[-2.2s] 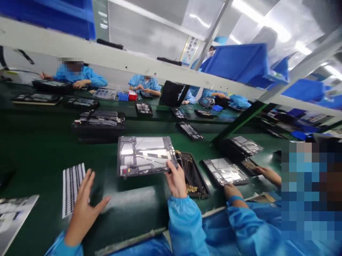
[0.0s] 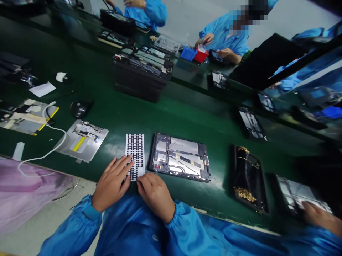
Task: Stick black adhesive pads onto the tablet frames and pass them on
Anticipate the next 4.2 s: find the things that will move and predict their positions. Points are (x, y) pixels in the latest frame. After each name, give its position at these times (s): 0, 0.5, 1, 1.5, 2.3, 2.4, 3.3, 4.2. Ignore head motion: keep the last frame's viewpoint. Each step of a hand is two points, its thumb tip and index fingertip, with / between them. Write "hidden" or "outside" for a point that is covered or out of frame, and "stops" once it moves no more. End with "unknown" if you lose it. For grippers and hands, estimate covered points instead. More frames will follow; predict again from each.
left hand: (128, 176)/(136, 162) (128, 176)/(137, 165) (131, 173)/(135, 163) (177, 179)/(181, 177) (170, 177)/(175, 172) (171, 178)/(176, 172) (175, 172)/(176, 172) (166, 179)/(170, 176)
right hand: (139, 181)/(136, 183) (140, 169)/(141, 171) (156, 182)/(154, 182) (194, 179)/(191, 176) (179, 173)/(176, 173) (180, 173)/(177, 173) (182, 175)/(178, 173) (183, 174)/(179, 173)

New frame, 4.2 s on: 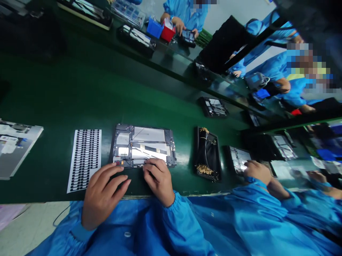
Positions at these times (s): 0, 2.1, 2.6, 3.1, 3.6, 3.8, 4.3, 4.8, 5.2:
right hand: (145, 169)/(141, 169) (163, 174)/(160, 175) (166, 172)/(163, 171) (161, 170)/(158, 170) (165, 171)/(162, 170) (165, 171)/(162, 170) (165, 172)/(161, 169) (160, 176)/(158, 168) (165, 173)/(167, 162)

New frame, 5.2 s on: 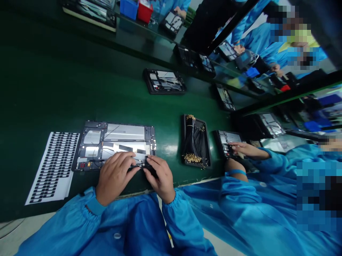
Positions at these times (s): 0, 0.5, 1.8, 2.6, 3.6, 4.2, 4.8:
black tablet frame: (115, 146) (115, 148) (112, 109) stops
black tablet frame: (165, 82) (165, 82) (144, 77) (131, 61) (122, 161) (116, 156) (116, 156)
sheet of black adhesive pads: (53, 167) (53, 167) (49, 159) (40, 159) (25, 169) (44, 175) (47, 165)
left hand: (138, 167)/(134, 166) (132, 174)/(132, 169) (70, 174)/(62, 152) (66, 172)/(50, 151) (94, 187)/(80, 168) (42, 200)/(50, 181) (55, 193)/(48, 167)
right hand: (147, 170)/(147, 160) (146, 172)/(141, 166) (163, 80)/(169, 85) (149, 63)/(153, 69) (147, 177)/(159, 155) (110, 191)/(108, 187) (48, 179)/(54, 173)

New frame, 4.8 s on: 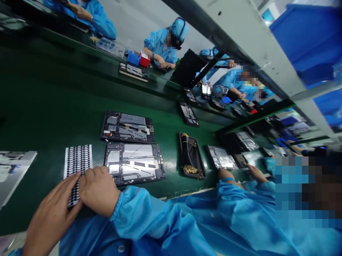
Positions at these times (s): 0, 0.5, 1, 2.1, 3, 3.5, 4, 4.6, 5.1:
left hand: (83, 198)/(80, 174) (85, 195)/(82, 173) (120, 190)/(123, 182) (126, 186)/(129, 186) (128, 184)/(129, 185) (128, 184)/(129, 185) (91, 189)/(92, 184) (81, 191)/(81, 188) (74, 193)/(78, 183)
right hand: (81, 183)/(83, 180) (108, 168)/(108, 170) (141, 189)/(136, 190) (136, 185)/(133, 185) (136, 185)/(134, 185) (137, 185)/(133, 183) (134, 193)/(128, 184) (132, 185)/(131, 186) (127, 186)/(127, 184)

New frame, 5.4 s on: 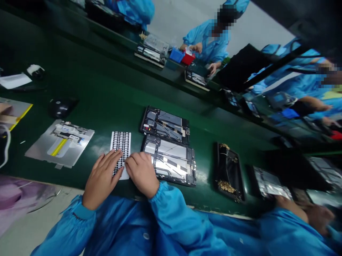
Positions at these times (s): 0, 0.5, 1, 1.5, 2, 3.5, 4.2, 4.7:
black tablet frame: (168, 160) (168, 160) (160, 157) stops
right hand: (127, 165)/(127, 166) (132, 161)/(134, 159) (203, 181)/(201, 181) (187, 185)/(185, 185) (185, 183)/(183, 184) (190, 186)/(187, 183) (189, 186)/(186, 184) (184, 191)/(186, 181)

